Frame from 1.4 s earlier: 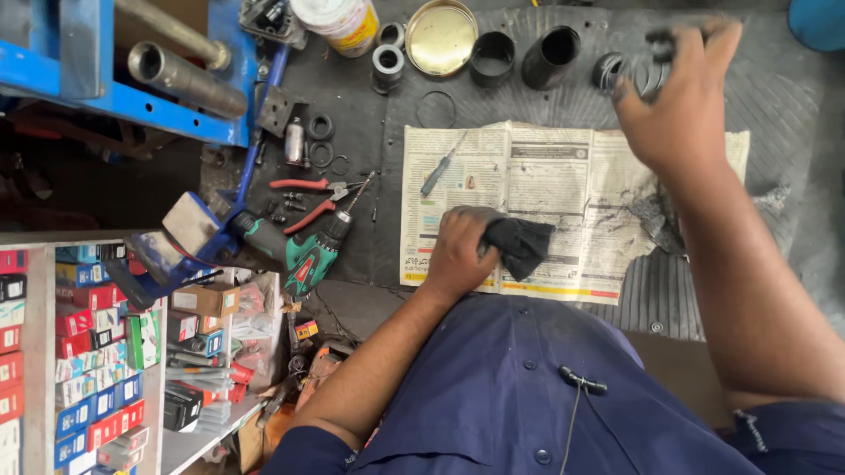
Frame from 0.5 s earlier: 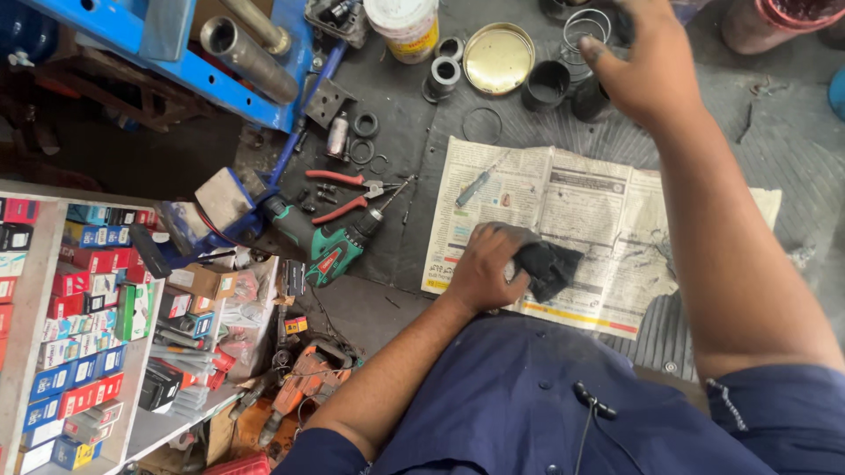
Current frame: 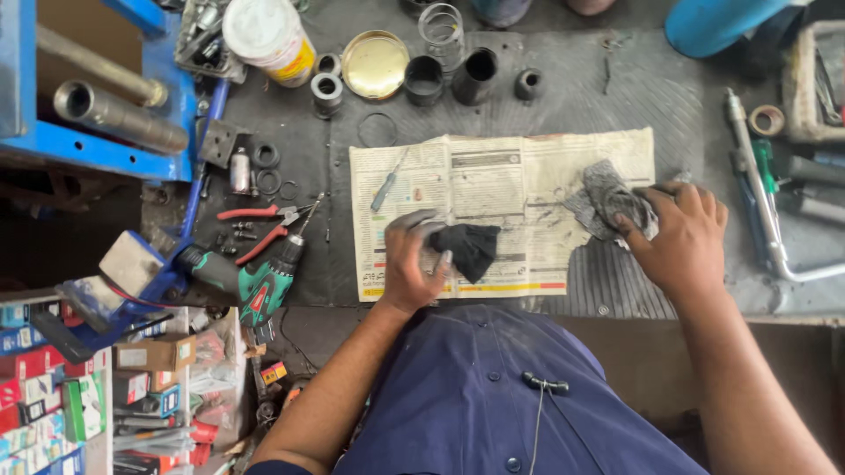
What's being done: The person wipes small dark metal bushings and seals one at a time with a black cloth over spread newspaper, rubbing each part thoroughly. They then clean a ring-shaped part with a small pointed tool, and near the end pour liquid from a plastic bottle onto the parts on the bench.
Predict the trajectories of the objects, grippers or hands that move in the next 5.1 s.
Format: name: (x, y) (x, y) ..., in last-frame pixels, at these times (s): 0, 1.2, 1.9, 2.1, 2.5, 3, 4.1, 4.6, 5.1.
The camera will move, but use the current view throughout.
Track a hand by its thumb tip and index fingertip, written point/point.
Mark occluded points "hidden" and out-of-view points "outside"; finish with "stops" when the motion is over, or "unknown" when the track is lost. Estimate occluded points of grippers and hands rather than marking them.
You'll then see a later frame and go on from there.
black cloth: (466, 248) (440, 240) stops
grey dirty rag: (610, 201) hidden (539, 285) (539, 285) (539, 285) (539, 285) (375, 358) (347, 401) (351, 456)
L-shaped chrome socket wrench: (760, 198) (760, 198) (752, 203) (750, 207) (810, 214) (615, 215) stops
stained newspaper sheet: (499, 211) (499, 211) (496, 210) (486, 203) (484, 205) (488, 203) (476, 207) stops
left hand: (445, 254)/(438, 226) (505, 258)/(505, 230) (601, 251)/(605, 216) (589, 231)/(608, 205) (583, 242)/(613, 233) (550, 266)/(556, 240) (343, 383)/(343, 341) (303, 431)/(297, 392) outside/(321, 460)
right hand: (618, 222)/(638, 193) (687, 233)/(700, 228) (772, 264)/(799, 274) (753, 279)/(789, 274) (827, 263)/(829, 281) (623, 286)/(645, 275) (383, 371)/(375, 346) (370, 422)/(376, 409) outside/(338, 470)

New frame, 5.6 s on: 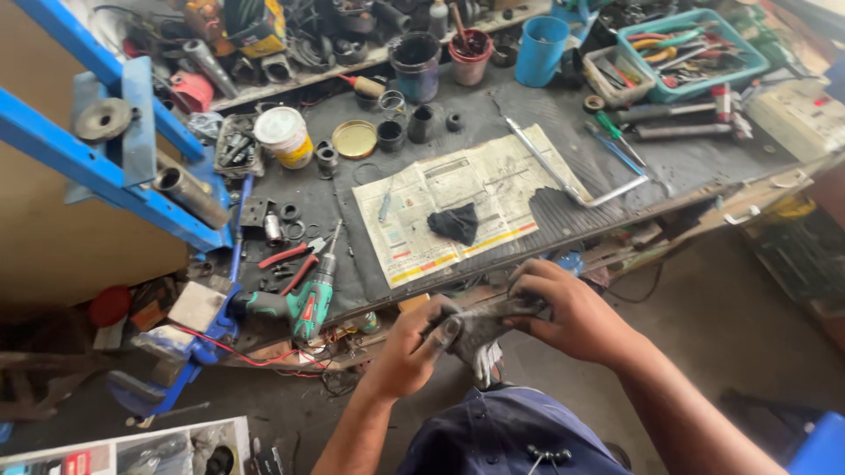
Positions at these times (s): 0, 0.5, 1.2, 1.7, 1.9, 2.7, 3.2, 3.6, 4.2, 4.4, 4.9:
grey dirty rag: (481, 330) (477, 254) (523, 198) (474, 224) (455, 257) (442, 211) (443, 179) (469, 215) (495, 214) (502, 206) (519, 152)
left hand: (452, 327)/(458, 328) (476, 246)/(488, 233) (512, 220)/(514, 210) (468, 216)/(465, 200) (439, 260)/(437, 249) (473, 262)/(470, 230) (455, 217)/(458, 177) (457, 234)/(455, 226) (490, 242)/(469, 235) (506, 217)/(495, 232) (504, 155)/(534, 161)
right hand: (514, 326)/(515, 304) (494, 209)/(511, 180) (523, 155)/(511, 171) (470, 208)/(453, 252) (460, 286)/(472, 271) (467, 168)/(461, 173) (476, 149)/(452, 154) (446, 195)/(439, 215) (529, 211)/(485, 245) (551, 227)/(497, 201) (573, 130)/(516, 143)

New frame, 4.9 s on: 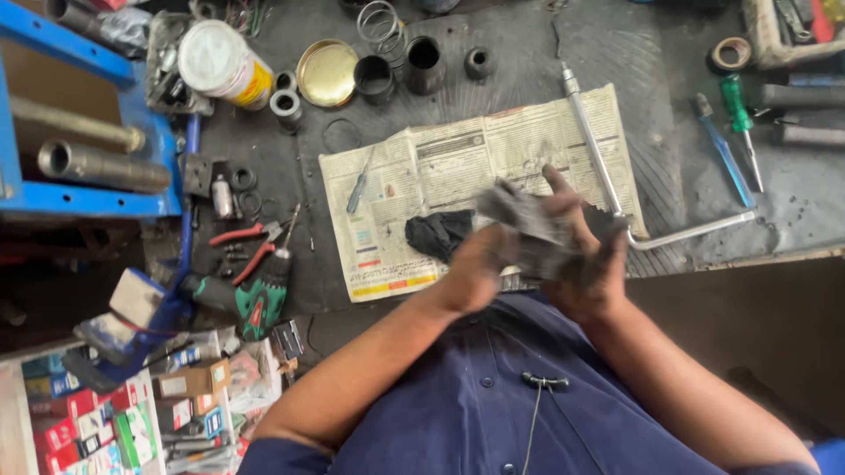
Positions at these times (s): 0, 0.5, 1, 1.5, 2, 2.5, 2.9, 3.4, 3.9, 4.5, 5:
black cloth: (438, 234) (438, 234) (438, 234) (438, 234) (438, 234) (438, 234) (437, 237) (367, 249) (368, 241) (376, 265) (353, 271)
grey dirty rag: (531, 231) (521, 219) (494, 238) (426, 258) (324, 265) (703, 202) (674, 139) stops
left hand: (505, 228)/(560, 228) (505, 214)/(539, 231) (448, 267)/(452, 245) (386, 321)/(405, 284) (314, 285)/(307, 268) (384, 267)/(391, 249) (407, 256)/(409, 245) (314, 282)/(294, 256) (359, 252)/(379, 235) (355, 275)/(360, 262) (340, 286)/(341, 266)
right hand: (634, 226)/(548, 173) (498, 295)/(497, 285) (504, 251)/(480, 223) (393, 283)/(375, 241) (401, 292)/(392, 243) (634, 243)/(652, 220) (467, 268)/(474, 234) (398, 244)/(401, 236) (323, 227)/(332, 218) (253, 196)/(226, 160) (250, 201)/(230, 163)

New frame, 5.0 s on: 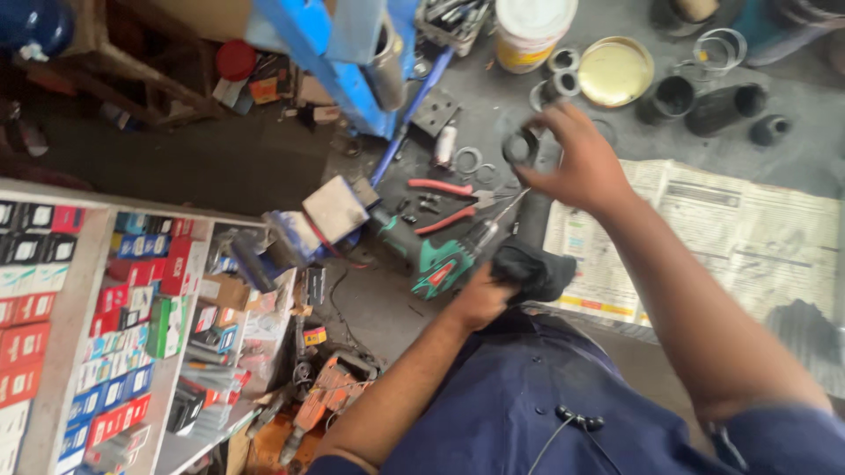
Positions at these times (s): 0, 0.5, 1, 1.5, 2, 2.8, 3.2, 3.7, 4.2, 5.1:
black cloth: (533, 270) (688, 259) (712, 273) (745, 296) (742, 285) (731, 276) (739, 270) (726, 260) (721, 277) (680, 254)
black ring-shaped seal: (519, 146) (734, 277) (686, 319) (727, 312) hidden hidden (692, 297) (718, 280) (712, 292) (691, 279)
small blue-handled screwdriver: (591, 195) (591, 195) (591, 195) (591, 195) (591, 195) (591, 195) (591, 195) (591, 195) (591, 195) (605, 214)
left hand: (528, 282)/(537, 263) (676, 288)/(681, 260) (721, 278)/(738, 269) (755, 306)/(758, 283) (727, 287)/(741, 273) (722, 290)/(739, 274) (708, 291)/(724, 265) (709, 281)/(702, 261) (704, 288)/(705, 275) (619, 225)/(616, 207)
right hand: (519, 169)/(528, 124) (723, 307)/(750, 257) (677, 335)/(668, 315) (793, 298)/(752, 277) (752, 325)/(723, 290) (748, 300)/(728, 304) (707, 295)/(692, 288) (725, 292)/(710, 277) (715, 307)/(728, 280) (694, 297)/(703, 283)

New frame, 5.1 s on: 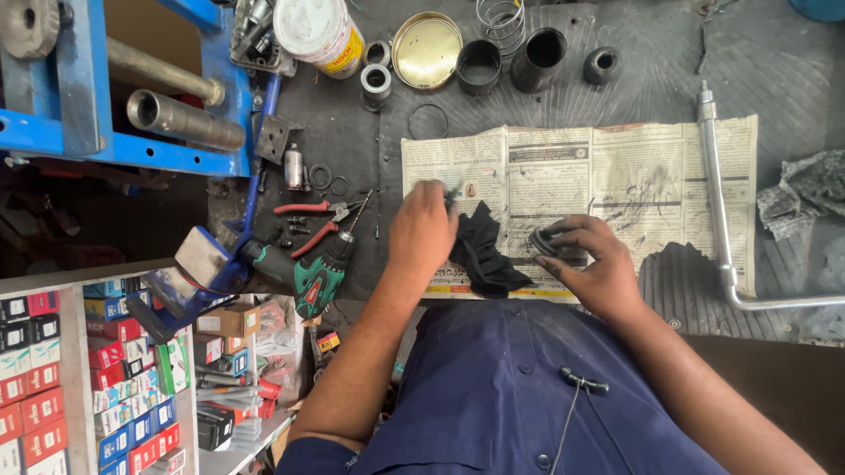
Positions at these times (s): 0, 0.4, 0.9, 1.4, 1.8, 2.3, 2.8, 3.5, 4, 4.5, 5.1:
small blue-handled screwdriver: (453, 195) (510, 244) (512, 245) (509, 259) (507, 258) (500, 257) (505, 260) stops
left hand: (458, 206)/(445, 190) (506, 258)/(516, 231) (506, 261)/(517, 235) (507, 270)/(520, 248) (508, 269)/(517, 248) (501, 270)/(511, 249) (505, 272)/(513, 252) (516, 270)/(532, 247) (496, 270)/(507, 249) (505, 273)/(517, 253) (504, 270)/(516, 248)
right hand: (544, 263)/(553, 245) (551, 244)/(554, 225) (559, 241)/(554, 225) (560, 256)/(542, 236) (562, 256)/(544, 236) (549, 260)/(543, 235) (560, 258)/(546, 240) (551, 261)/(540, 240) (551, 261)/(542, 240) (561, 261)/(539, 243) (544, 263)/(540, 232)

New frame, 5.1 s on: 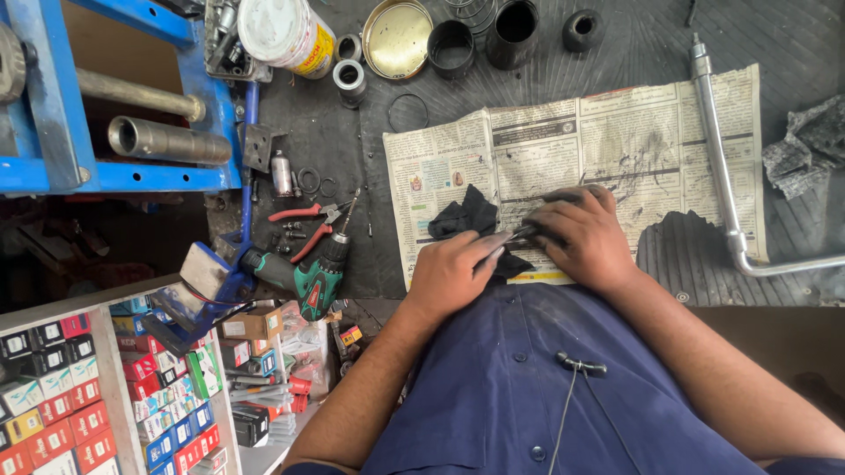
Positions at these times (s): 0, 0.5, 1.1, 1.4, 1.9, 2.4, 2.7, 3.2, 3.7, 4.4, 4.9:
black ring-shaped seal: (527, 230) (530, 237) (534, 230) (534, 234) (532, 230) (533, 232) (541, 231) (543, 235) (527, 235) (531, 237) (536, 217)
small blue-handled screwdriver: (500, 244) (496, 250) (499, 246) (508, 246) (498, 245) (502, 247) (509, 243) (513, 243) (494, 248) (507, 247) (436, 194)
left hand: (497, 255)/(507, 232) (489, 261)/(499, 239) (494, 258)/(507, 235) (503, 257)/(520, 233) (492, 258)/(505, 235) (493, 260)/(509, 239) (498, 256)/(515, 234) (507, 257)/(526, 233) (486, 262)/(501, 236) (502, 261)/(517, 234) (441, 215)/(444, 181)
right hand: (540, 244)/(532, 212) (551, 243)/(534, 224) (556, 235)/(540, 216) (552, 239)/(536, 220) (545, 238)/(541, 217) (564, 236)/(539, 222) (561, 234)/(545, 218) (556, 239)/(543, 223) (544, 245)/(537, 218) (550, 241)/(535, 223) (552, 227)/(553, 198)

